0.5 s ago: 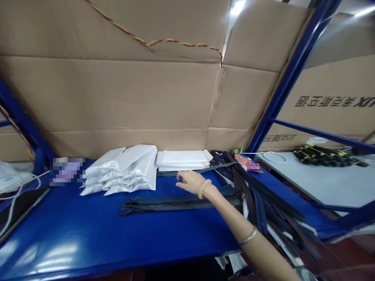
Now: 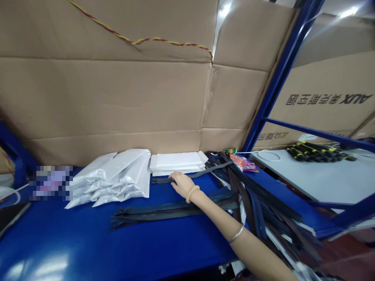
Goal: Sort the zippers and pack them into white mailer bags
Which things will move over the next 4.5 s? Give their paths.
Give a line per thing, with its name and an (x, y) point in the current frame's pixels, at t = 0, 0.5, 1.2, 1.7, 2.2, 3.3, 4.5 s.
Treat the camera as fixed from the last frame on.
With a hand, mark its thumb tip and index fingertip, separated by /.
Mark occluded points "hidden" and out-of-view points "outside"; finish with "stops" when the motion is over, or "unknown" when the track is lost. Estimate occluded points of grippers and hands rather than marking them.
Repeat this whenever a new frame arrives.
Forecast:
long gray zipper: (195, 175) (198, 177) (198, 176) (198, 175) (169, 163) (159, 171) (188, 196)
right hand: (172, 183)/(169, 178) (177, 183)/(175, 184) (173, 179)/(172, 178) (170, 183)/(172, 189) (197, 163)/(201, 169) (169, 179)/(178, 183) (247, 180)/(256, 182)

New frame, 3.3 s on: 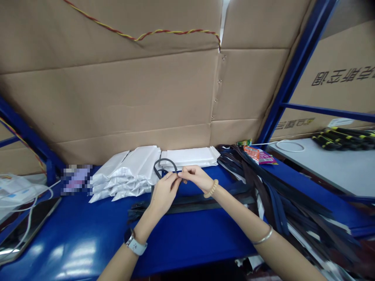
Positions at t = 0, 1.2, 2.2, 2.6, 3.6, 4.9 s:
long gray zipper: (170, 167) (200, 189) hidden hidden hidden hidden
bundle of dark gray zippers: (189, 205) (189, 205) (186, 206) (184, 191) (185, 173) (190, 190)
left hand: (180, 178)/(181, 183) (133, 202)/(138, 197) (177, 216)/(183, 202) (183, 200)/(185, 188) (180, 174)/(185, 175) (178, 168)/(179, 167)
right hand: (180, 174)/(190, 178) (265, 173)/(275, 175) (196, 212)/(185, 195) (190, 192)/(189, 191) (185, 169)/(183, 167) (179, 185)/(174, 169)

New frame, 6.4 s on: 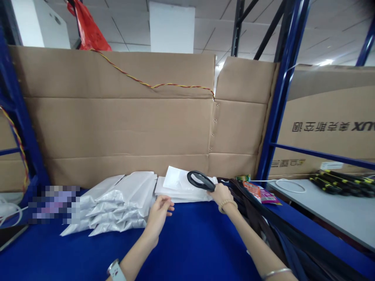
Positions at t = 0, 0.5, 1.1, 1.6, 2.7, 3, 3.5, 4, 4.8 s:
bundle of dark gray zippers: (205, 182) (200, 184) (189, 187) (193, 193) (176, 213) (174, 214) (170, 225) (186, 233) (180, 209)
white mailer bag: (186, 180) (172, 180) (141, 179) (136, 177) (134, 175) (129, 174) (133, 176) (160, 181) (142, 182)
left hand: (172, 199)/(172, 200) (175, 192)/(168, 181) (153, 181)/(153, 177) (151, 181)/(148, 175) (144, 179)/(147, 173) (134, 177)/(145, 172) (138, 182)/(156, 179) (174, 196)/(176, 193) (165, 191)/(170, 189)

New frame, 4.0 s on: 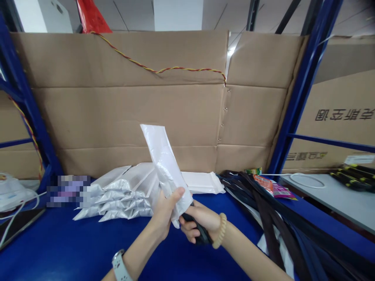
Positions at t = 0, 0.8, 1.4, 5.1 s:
bundle of dark gray zippers: (193, 223) (187, 199) (189, 191) hidden
white mailer bag: (166, 170) (147, 171) (142, 174) (117, 179)
left hand: (181, 185)/(182, 184) (171, 181)/(176, 179) (153, 171)/(150, 164) (120, 170)/(127, 168)
right hand: (174, 205)/(182, 221) (179, 201)/(179, 204) (184, 198)/(184, 184) (124, 195)/(113, 175)

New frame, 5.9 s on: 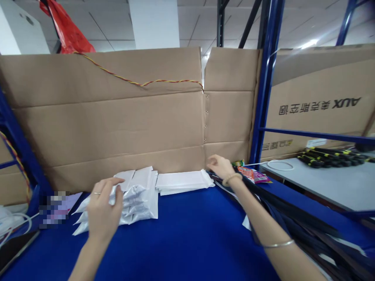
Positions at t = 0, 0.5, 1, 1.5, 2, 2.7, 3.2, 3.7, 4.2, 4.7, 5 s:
bunch of brown zippers: (246, 205) (246, 205) (240, 184) (193, 200) (176, 215) (177, 202) (180, 211) (181, 210) (179, 213) stops
bunch of dark blue zippers: hidden (271, 204) (264, 191) (208, 205) (192, 226) (190, 216) (207, 219) stops
left hand: (121, 188)/(126, 182) (194, 202)/(201, 202) (186, 203)/(191, 201) (174, 184)/(186, 189) (174, 185)/(175, 183) (184, 188)/(183, 183) (186, 190)/(184, 180) (188, 190)/(185, 181) (184, 190)/(180, 186) stops
right hand: (211, 165)/(210, 161) (239, 177)/(242, 176) (238, 147)/(240, 153) (191, 172)/(192, 175) (173, 222)/(172, 220) (188, 177)/(181, 178) (192, 177)/(192, 180) (185, 187)/(190, 190) (185, 186)/(189, 187) (185, 187)/(190, 188) (185, 187)/(193, 187)

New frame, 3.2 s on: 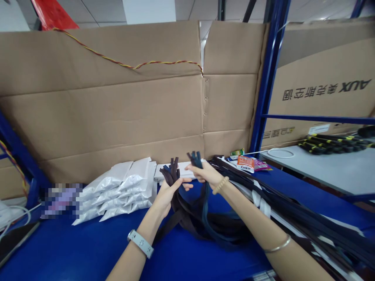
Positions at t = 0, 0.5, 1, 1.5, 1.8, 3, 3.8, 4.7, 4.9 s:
left hand: (184, 178)/(182, 169) (185, 178)/(183, 169) (182, 179)/(178, 175) (181, 179)/(178, 176) (179, 178)/(175, 175) (181, 179)/(178, 176) (186, 178)/(187, 177) (187, 180)/(187, 178) (188, 181)/(188, 181)
right hand: (190, 166)/(190, 169) (183, 176)/(188, 179) (182, 175)/(187, 176) (183, 176)/(188, 176) (183, 175)/(191, 175) (188, 169)/(193, 171) (185, 170)/(193, 174) (192, 163)/(193, 168) (192, 163)/(193, 169)

